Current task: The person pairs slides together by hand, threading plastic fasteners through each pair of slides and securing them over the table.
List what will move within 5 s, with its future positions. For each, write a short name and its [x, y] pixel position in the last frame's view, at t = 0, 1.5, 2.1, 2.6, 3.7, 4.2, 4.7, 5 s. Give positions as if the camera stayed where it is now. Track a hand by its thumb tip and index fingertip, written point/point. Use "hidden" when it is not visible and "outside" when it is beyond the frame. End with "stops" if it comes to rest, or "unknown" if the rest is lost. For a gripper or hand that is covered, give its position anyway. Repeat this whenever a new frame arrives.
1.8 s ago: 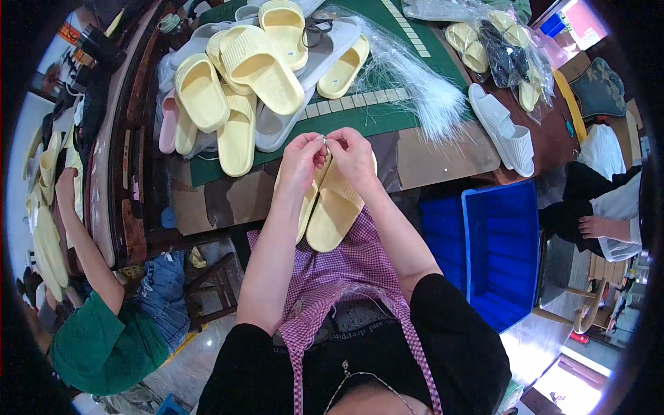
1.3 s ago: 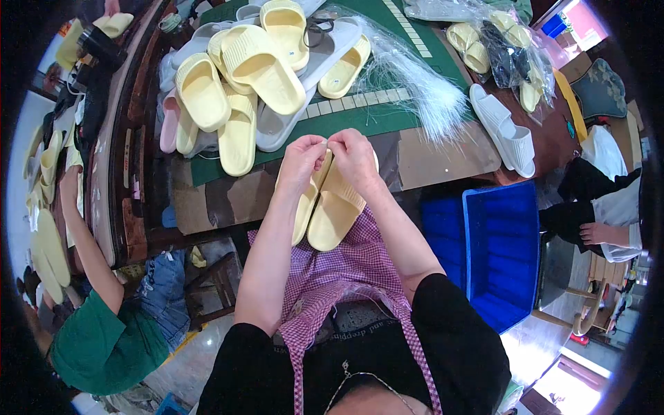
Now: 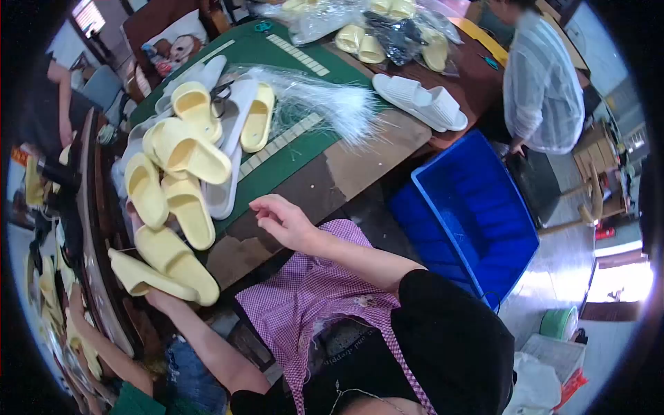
yellow slide: [145, 276] [177, 283] stops
light gray slide: [440, 109] [405, 166] [263, 256] [281, 249] [247, 267] [263, 226] stops
light gray slide: [403, 94] [395, 113] [231, 226] [280, 194] [335, 171] [294, 197] stops
left hand: [149, 273]/[152, 271] [235, 292]/[230, 287] [274, 249]/[254, 232] [270, 225]/[270, 211] [202, 269]/[201, 253] [242, 193]/[238, 178] [277, 242]/[267, 222] [276, 243]/[268, 227]
right hand: [264, 222]/[255, 205] [401, 140]/[407, 138] [274, 207]/[255, 205] [290, 166]/[296, 156] [355, 126]/[351, 126] [300, 134]/[301, 132] [315, 114]/[308, 108] [315, 119]/[312, 117]

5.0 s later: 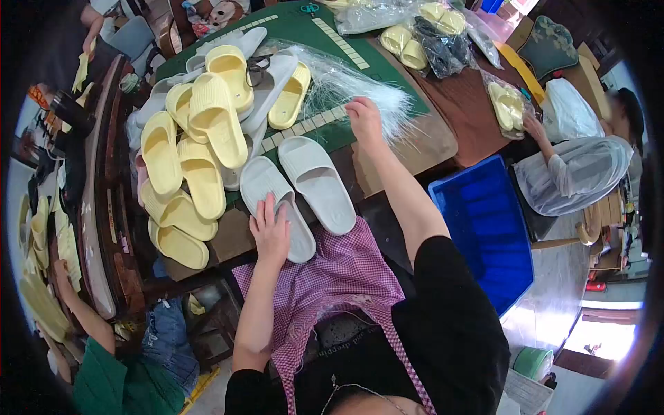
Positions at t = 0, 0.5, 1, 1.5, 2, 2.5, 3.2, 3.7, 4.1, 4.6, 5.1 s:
thin clear plastic fastener: hidden [332, 174] [314, 229] [319, 231] [316, 225] [320, 219] [318, 226] [312, 203] [316, 134] [308, 144] [283, 150]
left hand: [287, 225]/[282, 207] [287, 223]/[282, 204] [291, 227]/[302, 226] [273, 250]/[279, 248] [310, 215]/[315, 213] [306, 202]/[310, 200] [293, 234]/[302, 229] [310, 214]/[321, 210] [314, 208]/[323, 205] [284, 231]/[295, 227] [276, 202]/[284, 204]
right hand: [351, 109]/[348, 107] [345, 176]/[342, 172] [323, 230]/[320, 224] [333, 224]/[331, 222] [325, 242]/[323, 239] [332, 231]/[329, 229] [337, 218]/[334, 216] [313, 196]/[308, 193] [319, 131]/[320, 130] [313, 141]/[315, 140] [293, 149]/[292, 145]

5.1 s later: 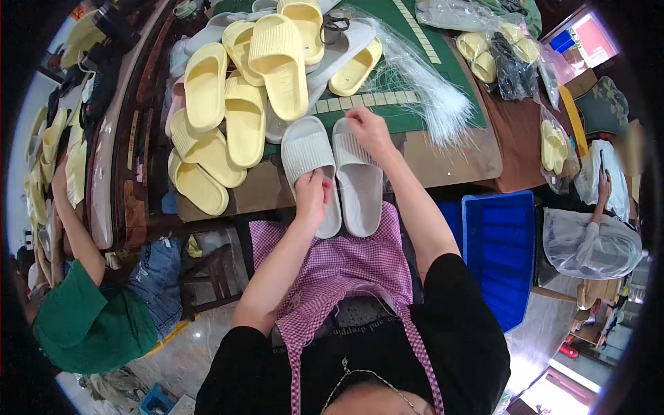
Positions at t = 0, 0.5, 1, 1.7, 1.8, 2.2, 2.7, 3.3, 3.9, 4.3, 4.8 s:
light gray slide: [310, 168] [310, 167] [312, 166] [323, 173] [323, 173] [323, 173] [323, 173] [323, 173] [328, 178] [342, 181] [331, 182]
light gray slide: [358, 176] [358, 176] [358, 176] [358, 176] [358, 176] [358, 176] [358, 176] [358, 176] [370, 182] [382, 187] [373, 185]
thin clear plastic fastener: [342, 117] [301, 127] [313, 132] [327, 117] [325, 123] [336, 121] [332, 125] [332, 129] [333, 132] [336, 135] [334, 138]
left hand: [320, 168]/[327, 172] [324, 165]/[327, 168] [323, 164]/[326, 162] [320, 174]/[323, 172] [318, 158]/[317, 154] [330, 128]/[333, 130] [323, 124]/[328, 126] [326, 126]/[330, 128] [330, 129]/[333, 132] [331, 134]/[332, 136] [330, 137]/[331, 139]
right hand: [353, 119]/[352, 115] [311, 130]/[310, 126] [315, 132]/[316, 130] [333, 110]/[331, 111] [332, 114]/[329, 113] [343, 115]/[340, 114] [342, 129]/[339, 126] [338, 132]/[339, 129] [340, 133]/[340, 131] [341, 136]/[343, 137] [339, 139]/[340, 138]

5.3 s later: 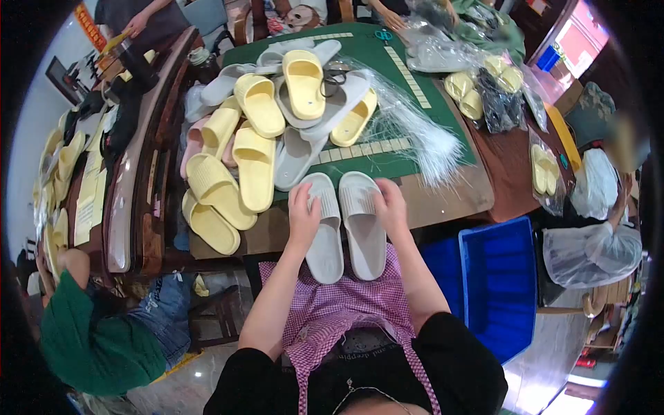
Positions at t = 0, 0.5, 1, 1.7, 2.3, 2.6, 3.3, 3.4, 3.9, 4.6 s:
light gray slide: [322, 228] [322, 235] [188, 121] [193, 147] stops
light gray slide: [363, 225] [364, 230] [248, 114] [227, 132] stops
thin clear plastic fastener: hidden hidden hidden hidden hidden [439, 170] [466, 218] [472, 228] [528, 244] [393, 252]
left hand: [316, 199]/[309, 185] [323, 266]/[320, 256] [174, 172]/[180, 160] [294, 259]/[288, 237] [293, 260]/[288, 238] [294, 260]/[288, 237] [294, 261]/[290, 238] [294, 260]/[290, 238] [298, 256]/[290, 236] [350, 282]/[353, 276]
right hand: [375, 193]/[378, 182] [375, 255]/[377, 243] [295, 166]/[305, 134] [432, 178]/[439, 174] [437, 178]/[438, 179] [442, 173]/[442, 174] [472, 233]/[469, 232] [478, 244]/[476, 243] [528, 259]/[526, 257] [425, 244]/[418, 248]

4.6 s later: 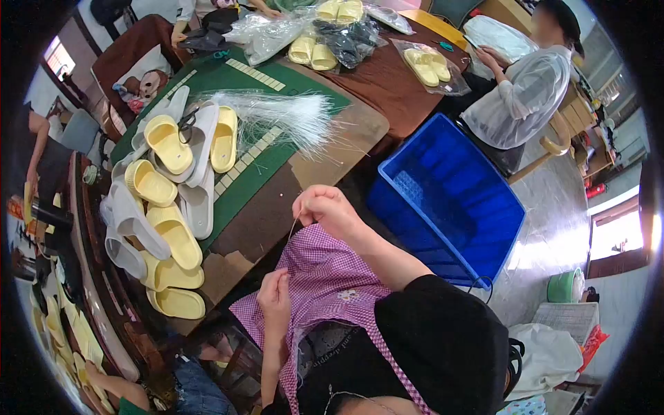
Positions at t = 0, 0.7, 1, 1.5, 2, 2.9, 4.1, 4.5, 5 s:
thin clear plastic fastener: [292, 230] [273, 254] [262, 265] [258, 261] [281, 204] hidden [252, 259] [268, 244] [280, 188]
left hand: [282, 276]/[283, 270] [270, 283]/[270, 281] [235, 294]/[238, 291] [201, 303]/[212, 311] [192, 305]/[203, 313] [237, 246]/[234, 254] [253, 270]/[260, 274] [256, 280]/[261, 286] [222, 267]/[230, 275]
right hand: [306, 206]/[302, 213] [283, 218]/[270, 225] [302, 186]/[287, 200] [285, 219]/[276, 232] [284, 223]/[276, 232] [201, 390]/[220, 381] [258, 258]/[253, 266] [272, 247]/[267, 257] [287, 179]/[282, 193]

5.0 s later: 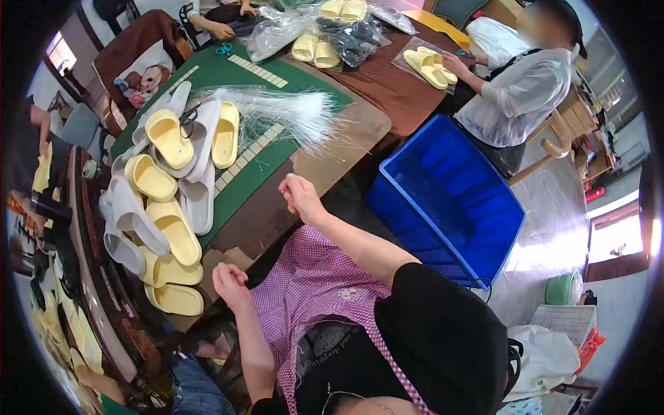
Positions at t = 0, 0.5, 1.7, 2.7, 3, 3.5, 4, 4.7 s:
thin clear plastic fastener: [282, 185] [260, 182] [262, 180] [261, 180] [261, 179] [262, 179] [275, 174] hidden
left hand: [222, 264]/[230, 271] [237, 239]/[237, 245] [233, 240]/[235, 245] stops
right hand: [289, 175]/[284, 189] [263, 190]/[270, 191] [267, 187]/[269, 184] [265, 188]/[268, 186] [265, 187]/[268, 184] [266, 187]/[268, 183] [279, 172]/[276, 175] [394, 116]/[395, 120]

